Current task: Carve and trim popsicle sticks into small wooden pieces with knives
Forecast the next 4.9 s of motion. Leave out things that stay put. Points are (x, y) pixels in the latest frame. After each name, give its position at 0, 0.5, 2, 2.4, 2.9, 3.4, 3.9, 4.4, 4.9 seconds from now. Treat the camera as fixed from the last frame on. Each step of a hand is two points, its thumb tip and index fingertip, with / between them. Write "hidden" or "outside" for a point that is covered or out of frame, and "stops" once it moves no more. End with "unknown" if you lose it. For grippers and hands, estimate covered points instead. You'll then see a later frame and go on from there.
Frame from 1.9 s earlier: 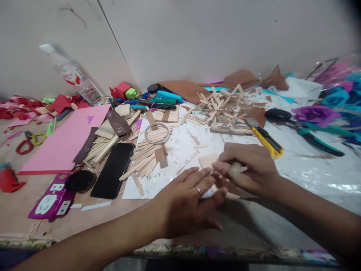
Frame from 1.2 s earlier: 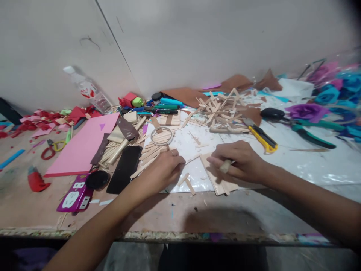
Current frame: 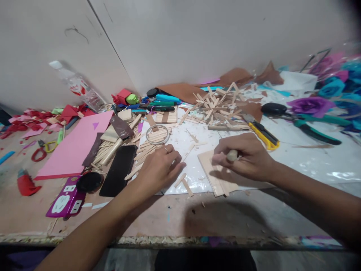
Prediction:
wooden-handled carving knife: (232, 157) (265, 133) (251, 153) (248, 154) (250, 149) (246, 147) (246, 152) (242, 158) (237, 159)
popsicle stick piece: (223, 178) (223, 178) (217, 182) (215, 181) (223, 176) (222, 174) (222, 174) (219, 176) (218, 179)
left hand: (184, 163)/(181, 163) (212, 209)/(221, 184) (215, 197)/(219, 185) (209, 187)/(215, 186) (210, 189)/(218, 182) (209, 188)/(213, 185) (208, 190)/(209, 188) (212, 180)/(204, 182) (210, 184)/(213, 186)
right hand: (211, 159)/(220, 162) (282, 107)/(265, 147) (273, 124)/(251, 169) (271, 125)/(249, 172) (271, 120)/(253, 165) (271, 114)/(250, 161) (269, 119)/(248, 166) (251, 141)/(247, 175) (255, 128)/(241, 170)

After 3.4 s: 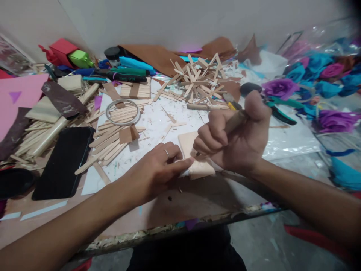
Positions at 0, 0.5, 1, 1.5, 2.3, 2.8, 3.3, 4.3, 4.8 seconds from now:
wooden-handled carving knife: (232, 124) (233, 130) (228, 138) (222, 140) (232, 112) (225, 127) (220, 139) (221, 132) (277, 92)
popsicle stick piece: (200, 159) (200, 159) (197, 162) (196, 165) (199, 157) (196, 156) (196, 157) (197, 160) (201, 155)
left hand: (186, 174)/(190, 171) (184, 177)/(186, 174) (188, 166)/(180, 168) (186, 170)/(190, 172) (188, 163)/(184, 169) (192, 157)/(185, 174) unknown
right hand: (274, 72)/(234, 143) (275, 77)/(232, 148) (248, 111)/(230, 159) (256, 89)/(223, 153) (263, 57)/(234, 130) (217, 102)/(230, 143) (231, 113)/(223, 156) (229, 97)/(226, 149) (312, 29)/(264, 114)

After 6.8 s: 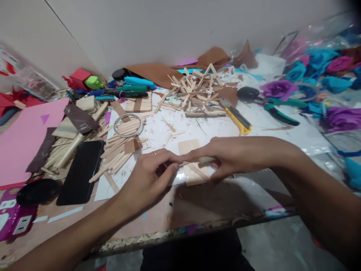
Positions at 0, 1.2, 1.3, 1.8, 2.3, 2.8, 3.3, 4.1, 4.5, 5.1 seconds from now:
wooden-handled carving knife: (206, 160) (201, 149) (205, 137) (217, 136) (213, 140) (215, 140) (214, 141) (199, 142) (200, 145) (217, 137)
left hand: (178, 166)/(184, 166) (184, 174)/(187, 179) (185, 172)/(185, 178) (184, 169)/(183, 176) (185, 169)/(183, 176) (185, 170)/(182, 178) (185, 170)/(184, 176) (188, 171)/(187, 175) (185, 173)/(186, 180) (188, 167)/(190, 179)
right hand: (211, 177)/(180, 163) (188, 166)/(191, 159) (187, 156)/(198, 156) (217, 97)/(224, 152) (210, 105)/(220, 155) (204, 116)/(225, 153) (201, 116)/(222, 155) (187, 111)/(209, 155) (192, 119)/(210, 155) (221, 98)/(235, 147)

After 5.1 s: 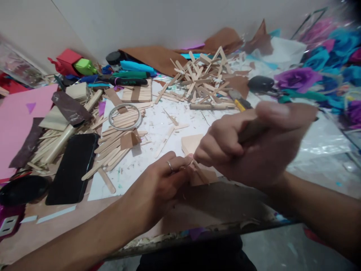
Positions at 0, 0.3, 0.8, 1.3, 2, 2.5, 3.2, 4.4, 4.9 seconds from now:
wooden-handled carving knife: (248, 132) (231, 139) (227, 150) (250, 128) (226, 140) (212, 159) (234, 138) (232, 147) (225, 153)
left hand: (194, 166)/(195, 179) (192, 168)/(194, 172) (191, 170)/(197, 173) (189, 181)/(196, 181) (189, 185)/(193, 187) (197, 189)/(201, 180) (190, 188)/(199, 176) (191, 189)/(199, 178) (193, 190)/(197, 180)

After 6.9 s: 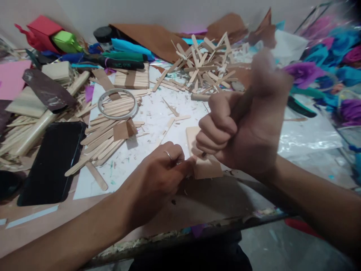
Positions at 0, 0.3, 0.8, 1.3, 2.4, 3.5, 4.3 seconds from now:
wooden-handled carving knife: (241, 108) (220, 110) (220, 109) (239, 87) (215, 107) (245, 94) (239, 111)
popsicle stick piece: (205, 162) (203, 162) (204, 162) (206, 162) (202, 159) (204, 153) (203, 159)
left hand: (195, 157)/(185, 175) (194, 160)/(182, 176) (183, 170)/(190, 177) (185, 169)/(194, 172) (192, 158)/(188, 175) (186, 164)/(196, 163) (184, 171)/(197, 171)
right hand: (228, 34)/(244, 122) (204, 40)/(226, 121) (196, 57)/(220, 125) outside/(250, 94) (192, 55)/(220, 117) unknown

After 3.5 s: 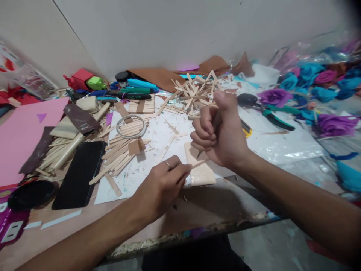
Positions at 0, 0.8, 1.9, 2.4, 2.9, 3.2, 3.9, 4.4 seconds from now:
wooden-handled carving knife: (215, 124) (210, 135) (212, 133) (212, 131) (214, 145) (215, 147) hidden hidden
popsicle stick piece: (199, 163) (199, 169) (199, 167) (200, 168) (198, 171) (198, 172) hidden hidden
left hand: (185, 173)/(193, 172) (184, 179)/(195, 178) (186, 176)/(194, 171) (186, 174)/(190, 176) (187, 176)/(192, 178) (185, 177)/(190, 182) unknown
right hand: (223, 72)/(216, 132) (211, 92)/(217, 146) (198, 105)/(218, 141) (203, 98)/(218, 141) (203, 127)/(224, 149) (203, 128)/(225, 152) (188, 160)/(224, 164) (200, 144)/(218, 157)

